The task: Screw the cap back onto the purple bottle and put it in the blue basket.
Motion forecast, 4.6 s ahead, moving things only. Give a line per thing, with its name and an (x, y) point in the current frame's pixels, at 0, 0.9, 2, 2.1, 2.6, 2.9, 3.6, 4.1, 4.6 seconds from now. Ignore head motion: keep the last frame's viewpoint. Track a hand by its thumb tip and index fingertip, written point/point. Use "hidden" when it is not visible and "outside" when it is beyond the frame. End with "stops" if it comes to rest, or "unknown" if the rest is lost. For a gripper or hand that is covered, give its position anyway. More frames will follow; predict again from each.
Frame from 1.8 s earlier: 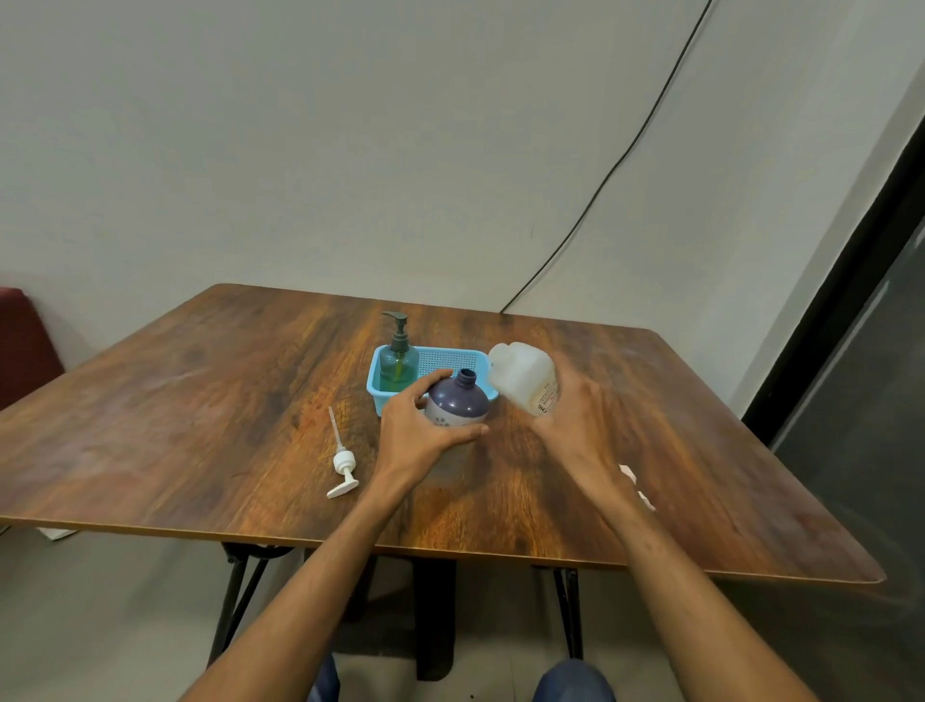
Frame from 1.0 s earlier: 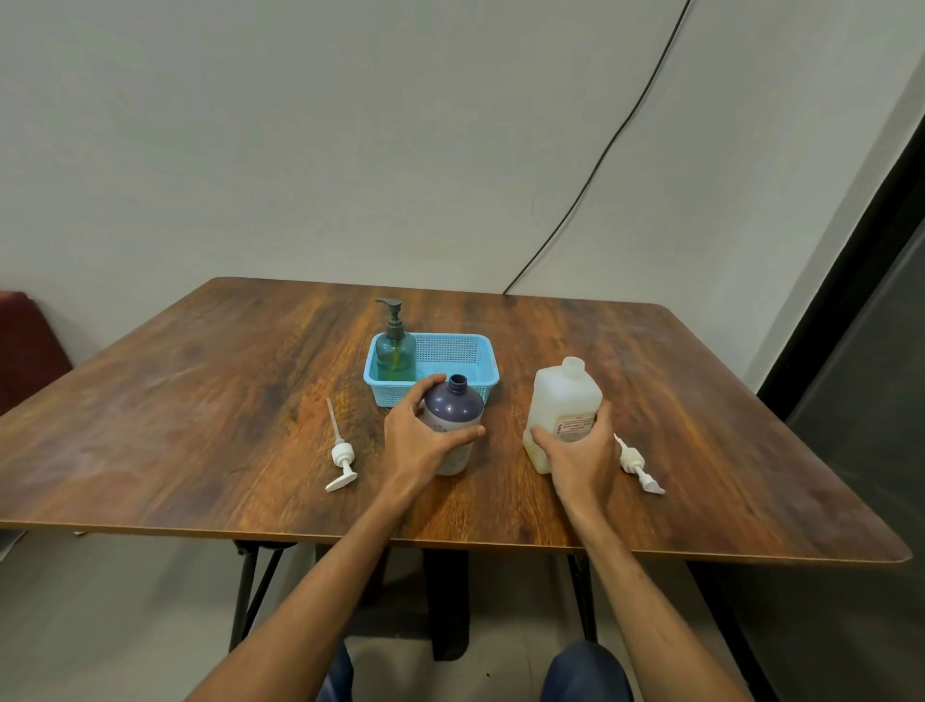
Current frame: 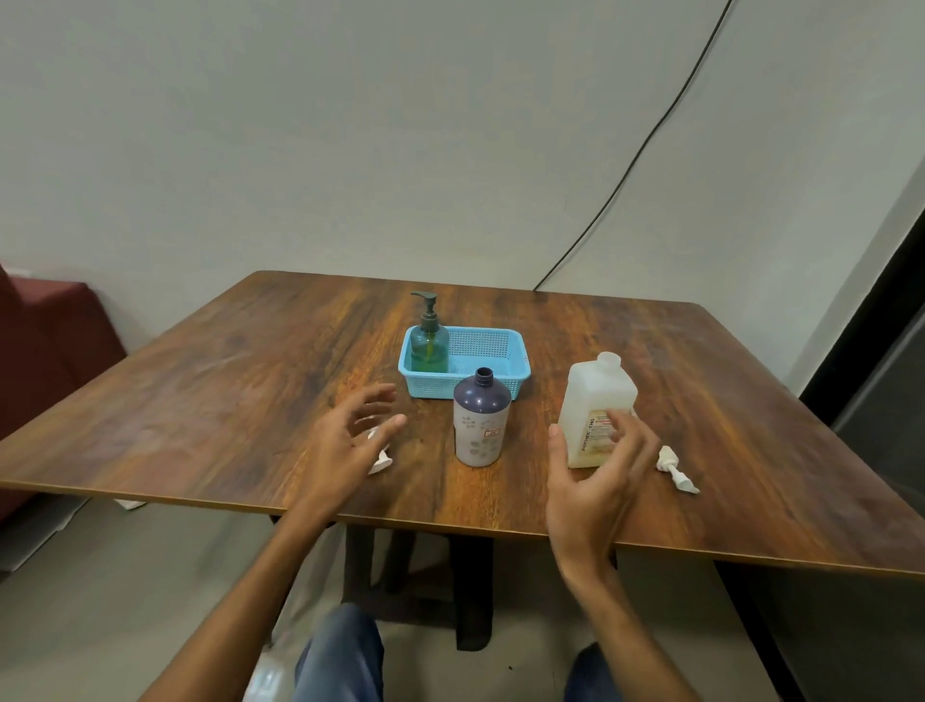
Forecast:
white pump cap: (380, 456) (379, 430) (477, 288) (476, 280) (480, 313) (479, 347) (482, 369) stops
left hand: (402, 424)/(395, 387) (381, 434)/(397, 414) (495, 295)/(472, 280) (493, 288)/(472, 274) (495, 320)/(480, 308) (494, 356)/(478, 342) (492, 374)/(478, 347) (485, 376)/(466, 348) (496, 376)/(466, 348)
right hand: (556, 427)/(610, 411) (451, 438)/(502, 396) (450, 439)/(502, 393) (450, 439)/(502, 393) (452, 440)/(501, 393) (450, 439)/(504, 393) (452, 439)/(500, 394) (454, 436)/(500, 392) (464, 428)/(502, 388)

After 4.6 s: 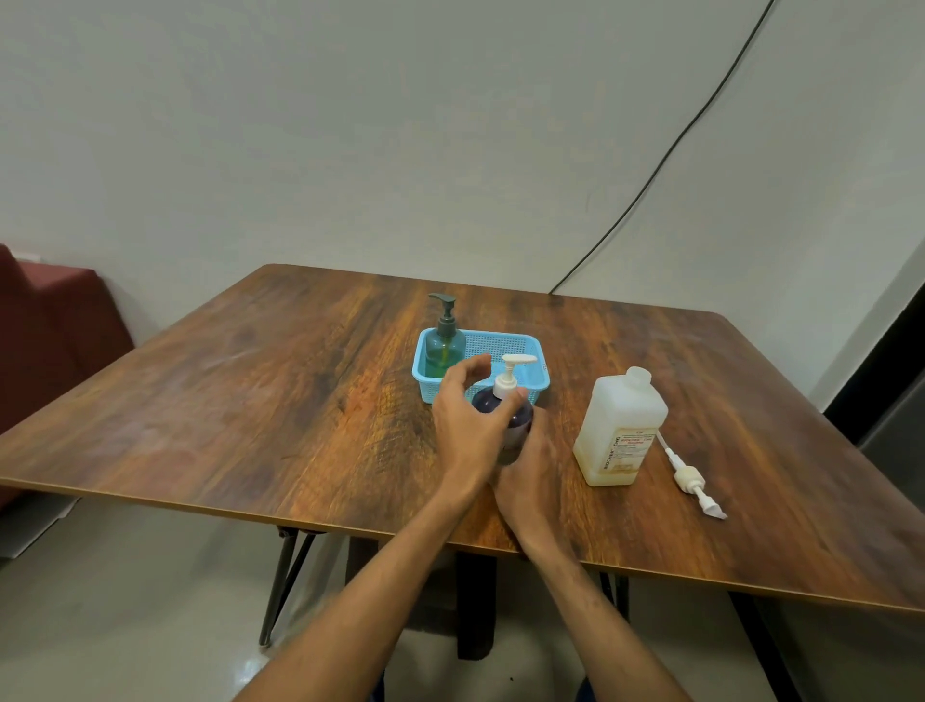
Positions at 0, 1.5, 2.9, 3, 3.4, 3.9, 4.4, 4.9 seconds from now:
purple bottle: (506, 427) (507, 430) (501, 434) (501, 433) (511, 365) (514, 340) (513, 358) (514, 357)
white pump cap: (506, 385) (506, 384) (506, 384) (506, 383) (521, 313) (520, 294) (518, 324) (517, 326)
left hand: (519, 388)/(488, 358) (525, 387)/(501, 367) (496, 421)/(476, 386) (493, 419)/(475, 385) (500, 350)/(489, 319) (504, 322)/(490, 301) (501, 351)/(491, 329) (500, 352)/(495, 330)
right hand: (482, 440)/(523, 400) (480, 445)/(524, 402) (488, 442)/(521, 390) (488, 440)/(521, 389) (494, 373)/(529, 330) (502, 347)/(528, 310) (498, 374)/(527, 337) (504, 374)/(537, 335)

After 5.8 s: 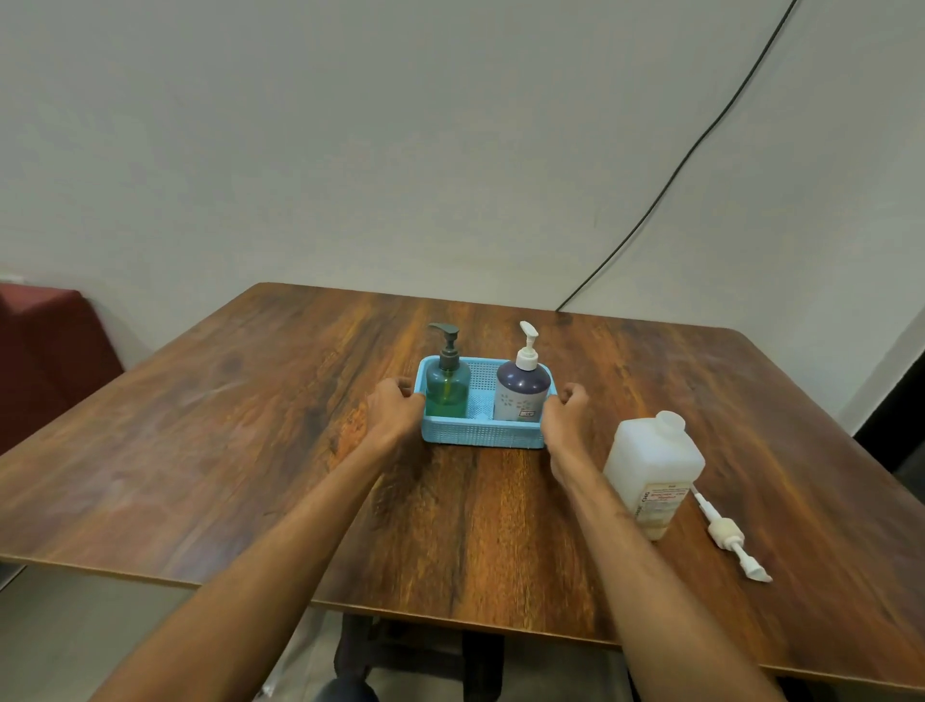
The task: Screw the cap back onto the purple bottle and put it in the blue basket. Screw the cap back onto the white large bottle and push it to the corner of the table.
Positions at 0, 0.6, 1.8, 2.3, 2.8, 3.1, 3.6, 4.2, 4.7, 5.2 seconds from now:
large white plastic bottle: (653, 473) (653, 473) (653, 473) (653, 473) (653, 473) (653, 473) (650, 476) (639, 473) (599, 461) (583, 456)
purple bottle: (522, 394) (523, 377) (519, 347) stops
white pump cap: (528, 356) (529, 343) (525, 316) stops
white pump cap with cream collar: (726, 533) (726, 533) (726, 533) (726, 533) (726, 533) (726, 533) (730, 533) (747, 504) (847, 391) (764, 362)
blue plastic basket: (483, 407) (488, 388) (490, 359) stops
green pump bottle: (447, 385) (453, 363) (459, 335) stops
left hand: (416, 397)/(416, 389) (417, 383)/(431, 383) (442, 350)/(427, 338) (468, 404)/(454, 378) (576, 533)/(559, 486) (637, 549)/(600, 483) (683, 511)/(615, 430) (665, 497)/(611, 432) (620, 488)/(575, 424) (601, 483)/(558, 420)
right hand: (556, 401)/(561, 385) (554, 388)/(554, 375) (540, 370)/(547, 350) (544, 412)/(553, 378) (617, 520)/(626, 483) (708, 559)/(714, 531) (710, 538)/(745, 508) (731, 506)/(746, 498) (834, 395)/(864, 377) (761, 366)/(778, 350)

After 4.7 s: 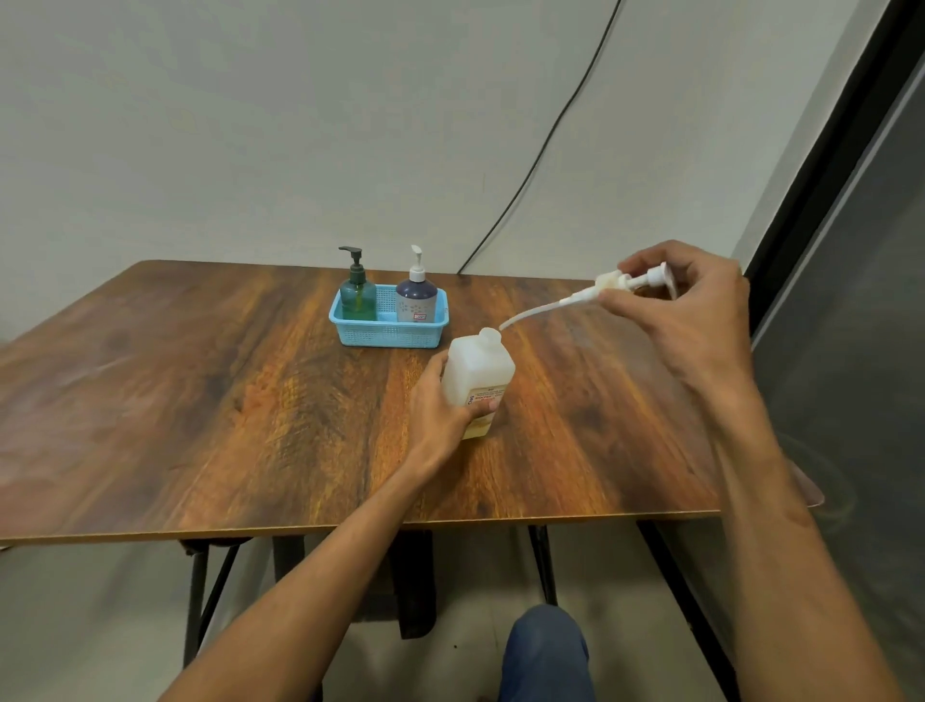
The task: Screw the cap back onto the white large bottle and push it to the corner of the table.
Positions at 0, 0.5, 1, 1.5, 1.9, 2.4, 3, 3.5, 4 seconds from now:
large white plastic bottle: (477, 382) (464, 380) (468, 380) (469, 384) (465, 385) stops
white pump cap with cream collar: (611, 285) (558, 269) (501, 300) (481, 327) (473, 328) (462, 328) stops
right hand: (604, 289)/(621, 274) (555, 272)/(565, 259) (497, 319)/(506, 300) (470, 342)/(485, 326) (460, 347)/(474, 328) (447, 345)/(474, 321) (456, 336)/(471, 307) (453, 341)/(476, 300) (452, 341)/(477, 296)

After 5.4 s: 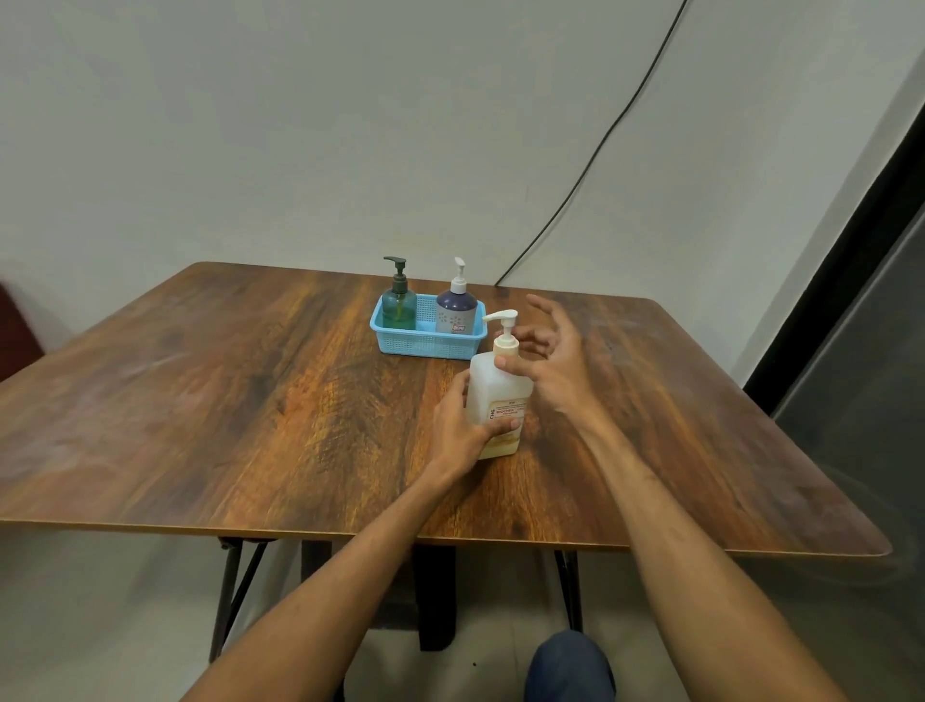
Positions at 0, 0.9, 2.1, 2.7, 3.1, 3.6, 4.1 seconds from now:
left hand: (514, 418)/(481, 373) (514, 420)/(479, 373) (513, 420)/(479, 373) (510, 419)/(477, 373) (514, 421)/(479, 374) (509, 425)/(467, 362) (489, 411)/(477, 360)
right hand: (493, 361)/(527, 302) (494, 355)/(514, 321) (492, 360)/(508, 324) (489, 358)/(498, 336) (484, 353)/(493, 332) (500, 393)/(530, 341) (489, 411)/(509, 360)

